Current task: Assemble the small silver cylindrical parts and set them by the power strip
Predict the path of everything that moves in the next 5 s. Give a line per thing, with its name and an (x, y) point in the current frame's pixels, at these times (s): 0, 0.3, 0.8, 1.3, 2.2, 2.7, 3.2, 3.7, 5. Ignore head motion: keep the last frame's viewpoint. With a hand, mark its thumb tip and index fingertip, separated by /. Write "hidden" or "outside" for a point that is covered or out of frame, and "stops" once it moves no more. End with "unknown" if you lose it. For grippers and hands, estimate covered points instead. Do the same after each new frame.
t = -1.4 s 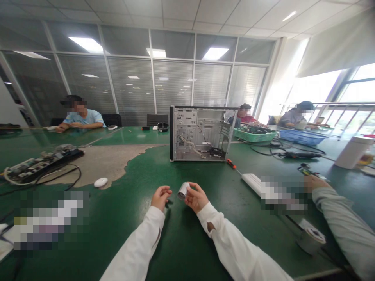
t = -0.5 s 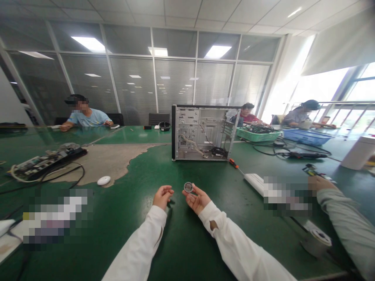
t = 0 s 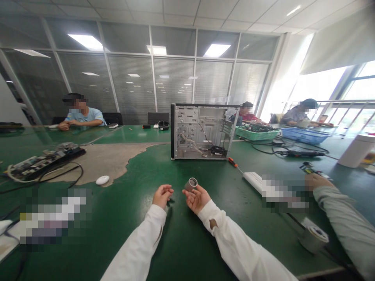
silver metal cylinder: (191, 185) (193, 185) (194, 184) (194, 181) (182, 193) (180, 196) (179, 194) stops
left hand: (171, 194)/(171, 187) (171, 193)/(171, 188) (171, 193)/(171, 188) (171, 194)/(171, 188) (171, 194)/(171, 188) (171, 195)/(171, 189) (178, 202)/(180, 190) stops
right hand: (194, 184)/(189, 189) (195, 185)/(188, 188) (197, 185)/(189, 187) (198, 183)/(197, 182) (184, 200)/(183, 188) (182, 200)/(182, 184) (185, 195)/(181, 189) (187, 201)/(180, 190) (188, 191)/(186, 189)

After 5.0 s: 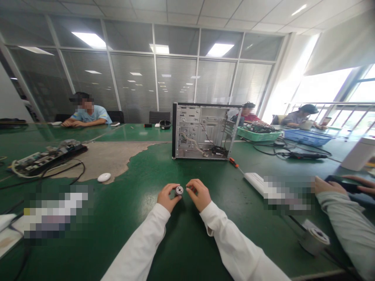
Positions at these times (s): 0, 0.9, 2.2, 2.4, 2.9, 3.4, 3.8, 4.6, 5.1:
silver metal cylinder: (179, 191) (175, 189) (199, 204) (243, 217) (334, 260) (319, 242) (314, 242) stops
left hand: (179, 197)/(180, 187) (177, 194)/(176, 184) (194, 211)/(196, 197) (187, 199)/(188, 190) (177, 186)/(176, 181) stops
right hand: (189, 190)/(187, 188) (201, 194)/(194, 189) (198, 213)/(199, 203) (242, 228)/(247, 217) (323, 259)/(337, 262) (296, 239)/(315, 229) (194, 201)/(188, 193) (317, 231)/(317, 227) (322, 235)/(322, 232)

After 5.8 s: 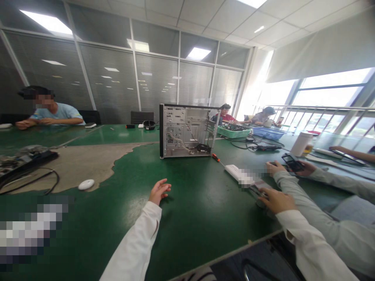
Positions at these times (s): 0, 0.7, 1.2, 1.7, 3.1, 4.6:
silver metal cylinder: (263, 200) (168, 184) (170, 181) (173, 182) (170, 183) (173, 182)
right hand: (261, 195)/(260, 192) (171, 192)/(169, 175) (177, 193)/(173, 177) (178, 193)/(174, 177) (172, 192)/(171, 179) (178, 182)/(172, 189)

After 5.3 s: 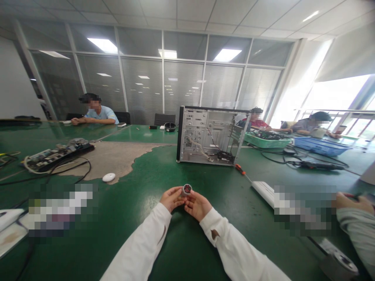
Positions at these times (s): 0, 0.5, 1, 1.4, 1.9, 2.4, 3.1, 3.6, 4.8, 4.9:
silver metal cylinder: (186, 191) (182, 195) (183, 196) (184, 194) (185, 194) (185, 196) (179, 192) (181, 192) (191, 199) (190, 199)
left hand: (182, 190)/(183, 188) (181, 191)/(183, 187) (183, 197)/(179, 183) (186, 201)/(183, 184) (189, 201)/(186, 186) (189, 203)/(188, 189) (182, 197)/(179, 184) (183, 199)/(180, 186) (188, 206)/(192, 195) (189, 206)/(193, 195)
right hand: (190, 191)/(187, 194) (182, 207)/(185, 191) (186, 210)/(183, 189) (188, 206)/(184, 190) (188, 198)/(185, 193) (191, 195)/(188, 194) (194, 200)/(192, 199) (206, 189)/(204, 185) (189, 205)/(190, 192) (190, 205)/(190, 193)

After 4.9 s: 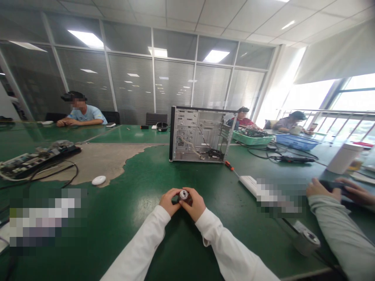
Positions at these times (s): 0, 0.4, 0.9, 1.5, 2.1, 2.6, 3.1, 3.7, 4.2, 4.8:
silver metal cylinder: (307, 243) (307, 243) (307, 243) (307, 243) (307, 243) (307, 243) (307, 243) (307, 243) (307, 243) (284, 223)
silver metal cylinder: (183, 196) (224, 211) (337, 272) (309, 242) (300, 238) stops
left hand: (182, 203)/(186, 193) (176, 195)/(176, 186) (172, 192)/(173, 187) stops
right hand: (183, 202)/(183, 190) (222, 219)/(223, 206) (324, 270)/(333, 256) (308, 245)/(312, 228) (243, 229)/(237, 214) (191, 198)/(185, 199) (307, 228)/(307, 222) (306, 230)/(306, 227) (304, 232)/(307, 231) (280, 217)/(281, 211)

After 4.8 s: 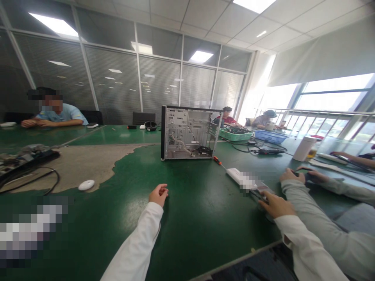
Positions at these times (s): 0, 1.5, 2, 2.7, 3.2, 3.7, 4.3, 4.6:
silver metal cylinder: (263, 200) (174, 188) (174, 188) (172, 189) (172, 188) (173, 189) (171, 186) (170, 186)
left hand: (166, 191)/(166, 186) (173, 197)/(172, 185) (175, 197)/(173, 186) (161, 191)/(162, 182) (170, 195)/(166, 183) (174, 197)/(171, 184) (171, 192)/(167, 177) (172, 189)/(172, 181)
right hand: (260, 200)/(260, 195) (180, 194)/(177, 179) (179, 191)/(176, 176) (181, 190)/(177, 179) (179, 193)/(176, 181) (175, 196)/(174, 182) stops

